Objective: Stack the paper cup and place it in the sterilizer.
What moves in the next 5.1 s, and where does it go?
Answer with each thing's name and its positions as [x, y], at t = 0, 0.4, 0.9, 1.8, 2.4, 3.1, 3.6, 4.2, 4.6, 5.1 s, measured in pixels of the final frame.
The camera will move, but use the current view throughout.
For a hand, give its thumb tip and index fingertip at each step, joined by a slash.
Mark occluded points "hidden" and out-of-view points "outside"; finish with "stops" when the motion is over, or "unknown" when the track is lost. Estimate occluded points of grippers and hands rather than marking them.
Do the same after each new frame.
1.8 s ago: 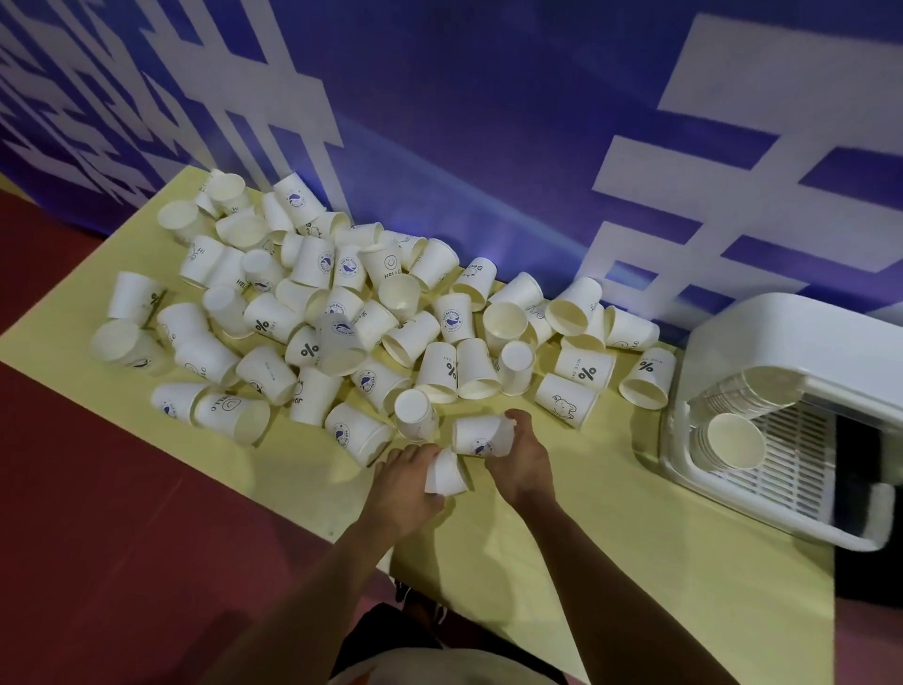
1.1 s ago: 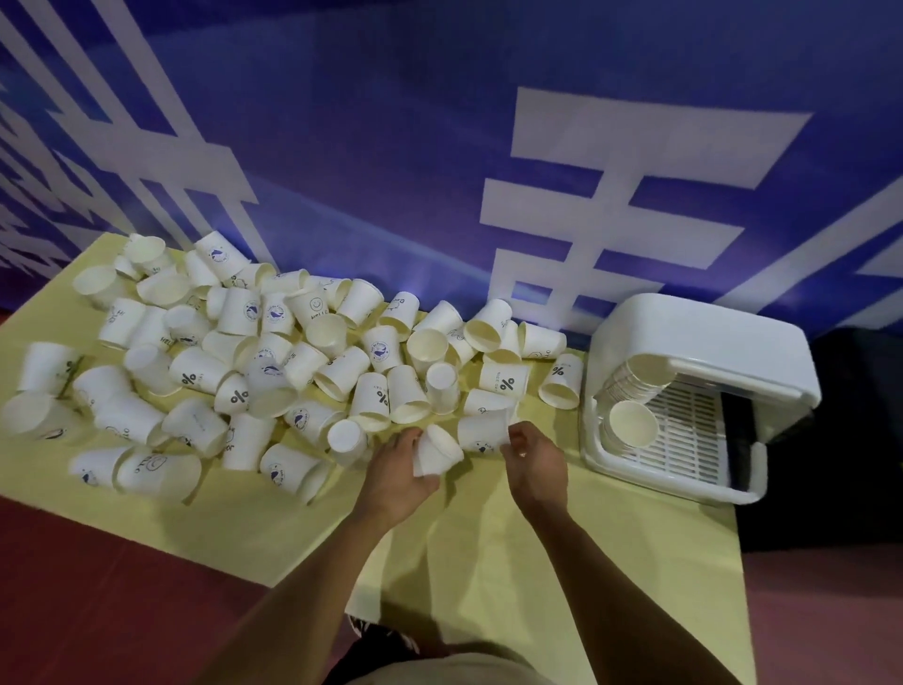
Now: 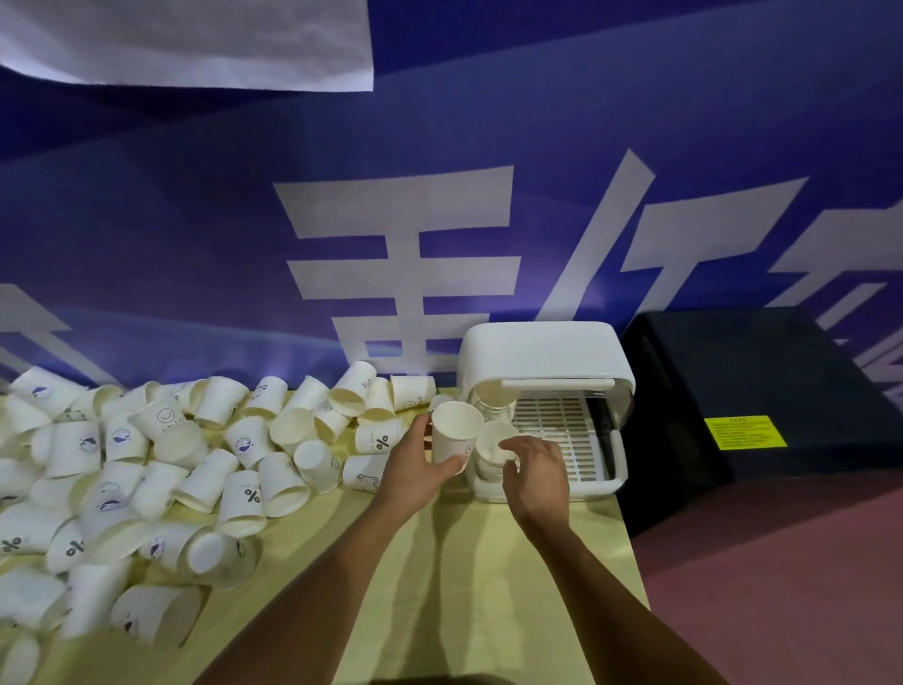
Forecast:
white paper cup: [454, 429] [479, 426] [509, 431] [494, 446] [494, 446] [494, 446] [494, 446] hidden hidden hidden
white paper cup with blue logo: [219, 556] [219, 556] [219, 556] [219, 556] [218, 553] [239, 530] [394, 480] [500, 419] [497, 433] [495, 444]
white paper cup with blue logo: [155, 614] [155, 614] [155, 614] [155, 614] [167, 614] [191, 585] [351, 501] [435, 454] [436, 450] [441, 442]
left hand: [468, 456]/[440, 414] [487, 452]/[465, 408] [463, 465]/[459, 442] [306, 537]/[293, 515] [136, 646]/[163, 582] [177, 619]/[174, 571] [366, 529]/[341, 501] [445, 478]/[422, 446] [446, 473]/[425, 438] [448, 463]/[428, 430]
right hand: [515, 465]/[503, 448] [482, 430]/[500, 413] [491, 442]/[520, 413] [352, 513]/[366, 471] [186, 583]/[206, 536] [219, 550]/[246, 518] [397, 517]/[414, 465] [483, 440]/[512, 410] [480, 457]/[513, 425] [502, 433]/[515, 417]

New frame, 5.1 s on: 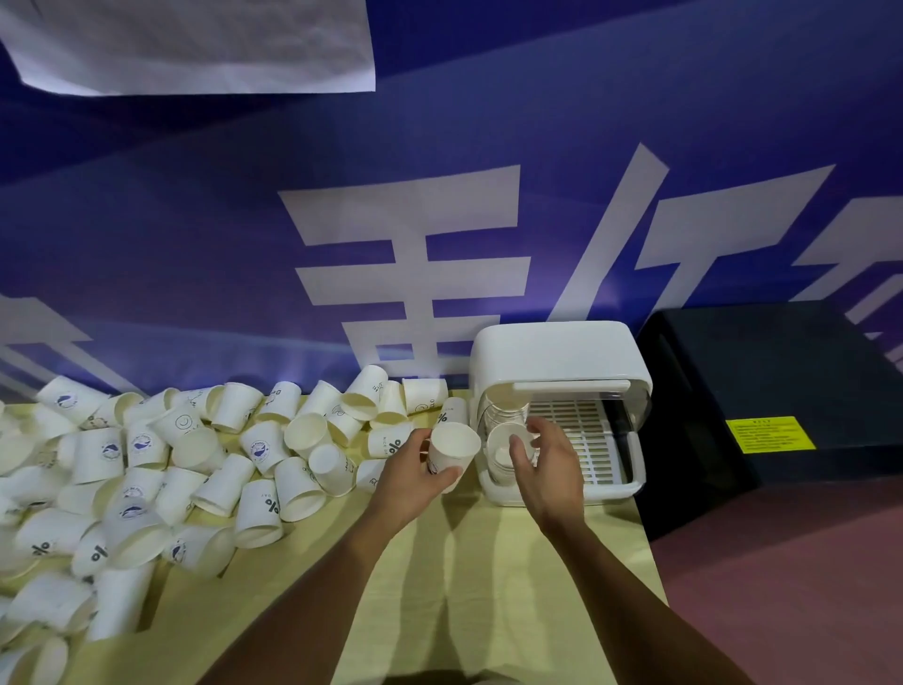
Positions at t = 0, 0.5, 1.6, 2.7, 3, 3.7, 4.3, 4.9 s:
white paper cup with blue logo: [453, 446] [470, 435] [512, 443] [503, 448] stops
white paper cup with blue logo: [199, 549] [199, 549] [199, 549] [199, 549] [199, 549] [194, 556] [259, 473] [418, 425]
white paper cup with blue logo: [135, 534] [135, 534] [135, 534] [135, 534] [135, 520] [133, 526] [172, 484] [352, 429]
left hand: [460, 468]/[440, 434] [478, 460]/[458, 420] [461, 467]/[443, 435] [233, 533]/[213, 510] [153, 522]/[121, 505] [138, 534]/[104, 513] [186, 497]/[152, 466] [368, 452]/[333, 424]
right hand: [514, 437]/[528, 420] [464, 446]/[483, 418] [494, 455]/[526, 426] [296, 498]/[311, 465] [222, 506]/[237, 474] [174, 572]/[201, 534] [243, 504]/[274, 458] [405, 452]/[440, 415]

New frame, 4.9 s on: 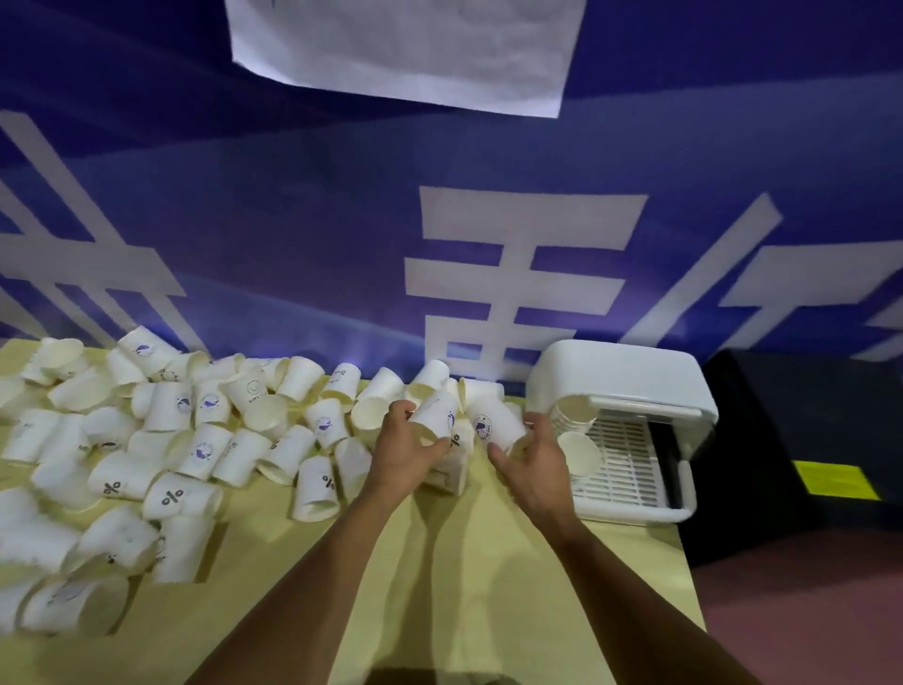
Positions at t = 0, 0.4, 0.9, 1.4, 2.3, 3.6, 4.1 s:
white paper cup with blue logo: [495, 422] [594, 424] [600, 445] [585, 450] hidden hidden hidden
white paper cup with blue logo: [433, 417] [507, 424] [507, 430] [505, 430] [536, 429] [569, 453] [569, 453]
left hand: [449, 440]/[416, 409] [521, 443]/[495, 407] [521, 444]/[497, 405] [521, 445]/[496, 406] [558, 439]/[533, 408] [419, 462]/[418, 455] [157, 590]/[159, 582]
right hand: [488, 445]/[521, 416] [581, 442]/[621, 416] [594, 468]/[625, 439] [575, 466]/[604, 427] [540, 459]/[555, 416] [458, 475]/[475, 435] [215, 566]/[221, 511]

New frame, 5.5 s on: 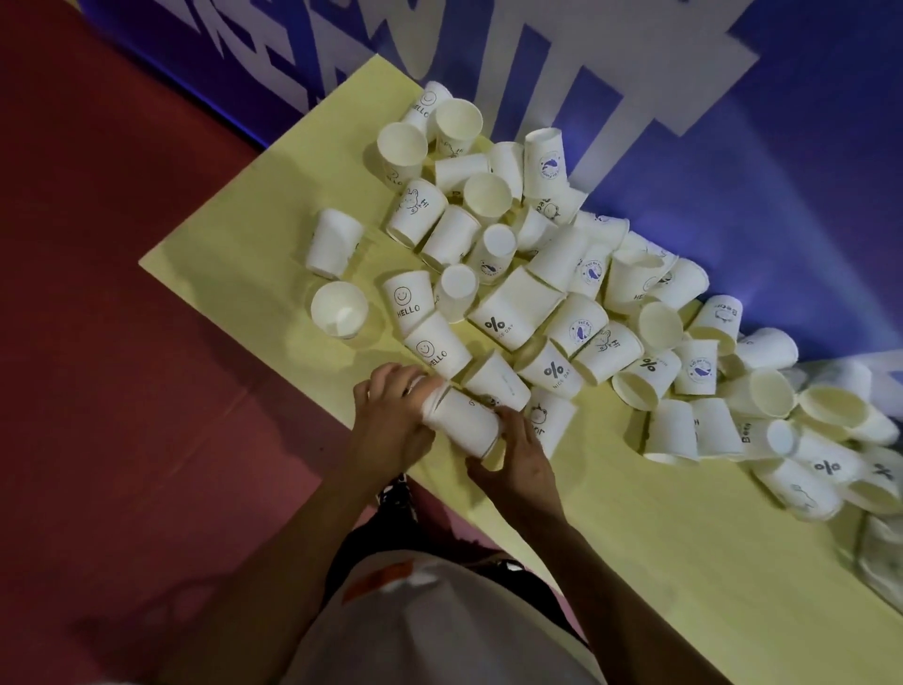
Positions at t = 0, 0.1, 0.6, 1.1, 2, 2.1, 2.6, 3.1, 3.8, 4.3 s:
white paper cup with blue logo: [423, 400] [431, 404] [546, 446] [714, 498] outside outside outside outside outside outside
white paper cup with HELLO smiley: [466, 421] [476, 421] [614, 453] [806, 521] outside outside outside outside outside outside
left hand: [431, 445]/[438, 385] [441, 445]/[442, 389] [555, 479]/[540, 411] [708, 519]/[706, 469] outside outside outside outside outside outside
right hand: [468, 459]/[495, 411] [476, 459]/[504, 410] [602, 493]/[633, 451] [773, 549]/[826, 525] outside outside outside outside outside outside

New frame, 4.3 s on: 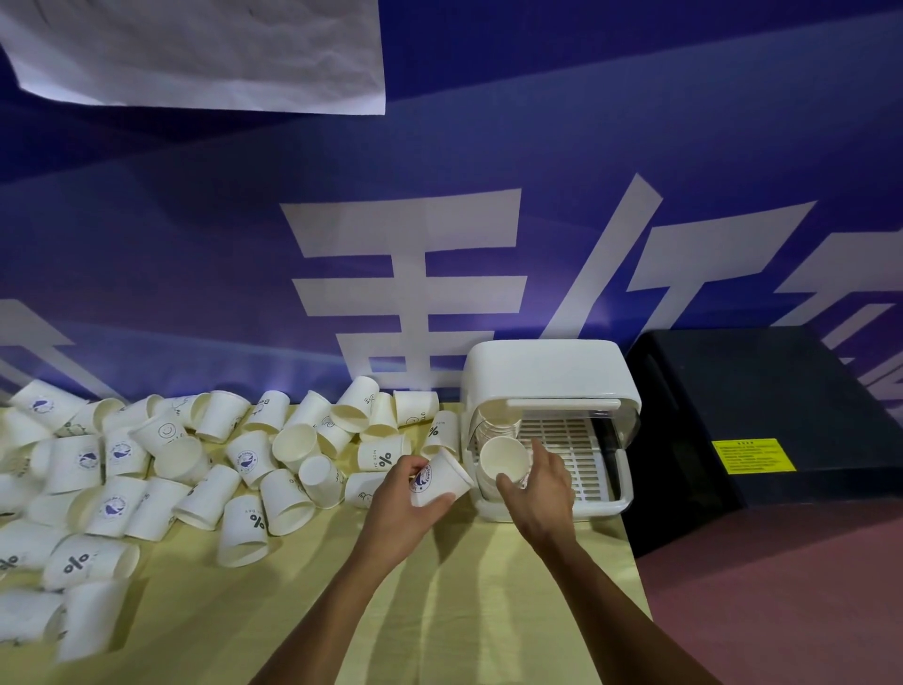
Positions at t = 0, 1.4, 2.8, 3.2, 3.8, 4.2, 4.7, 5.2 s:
white paper cup with blue logo: [440, 479] [504, 431] [503, 460] [497, 451] stops
left hand: [451, 497]/[429, 465] [452, 489]/[445, 454] [453, 497]/[442, 469] [453, 500]/[442, 471] [428, 510]/[422, 479] [232, 569]/[226, 541] outside outside
right hand: [501, 474]/[532, 444] [489, 456]/[521, 425] [486, 479]/[517, 447] [482, 469]/[514, 437] [456, 484]/[477, 450] [270, 544]/[284, 501] outside/[15, 578] outside

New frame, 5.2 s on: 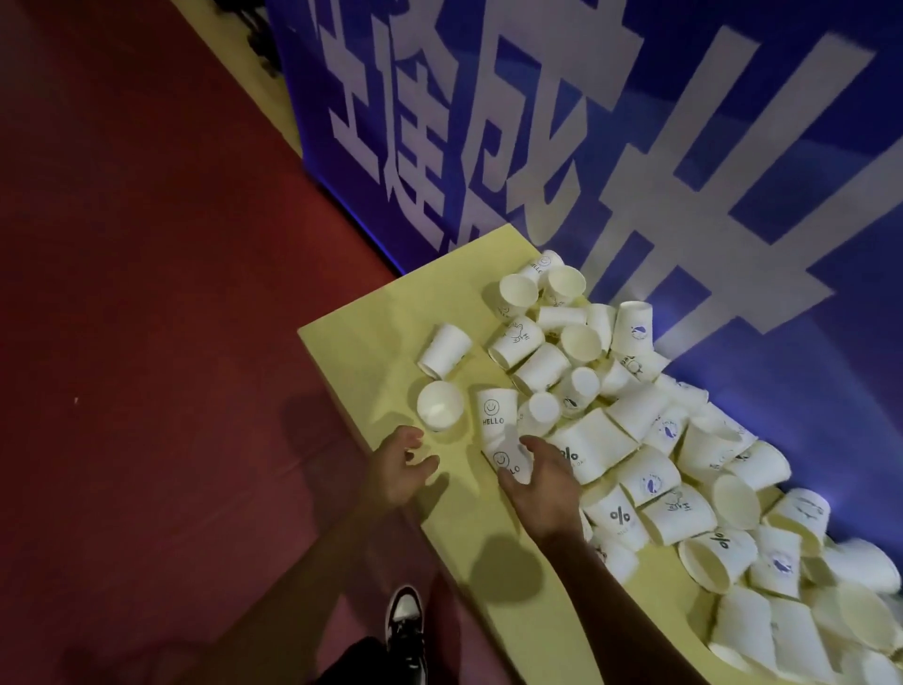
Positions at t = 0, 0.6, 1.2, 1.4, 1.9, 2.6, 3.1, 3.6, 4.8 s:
white paper cup: [440, 407] [439, 404] [482, 410] [502, 425] [642, 521] outside outside outside outside
white paper cup with HELLO smiley: [508, 458] [509, 454] [547, 455] [576, 465] [722, 576] outside outside outside outside
left hand: [439, 467]/[424, 446] [463, 431]/[437, 388] [497, 436]/[474, 398] [519, 453]/[497, 414] [663, 563]/[636, 502] outside outside outside outside
right hand: [501, 470]/[521, 441] [497, 460]/[528, 435] [536, 463]/[570, 442] [563, 476]/[600, 454] [703, 593]/[743, 573] outside outside outside outside

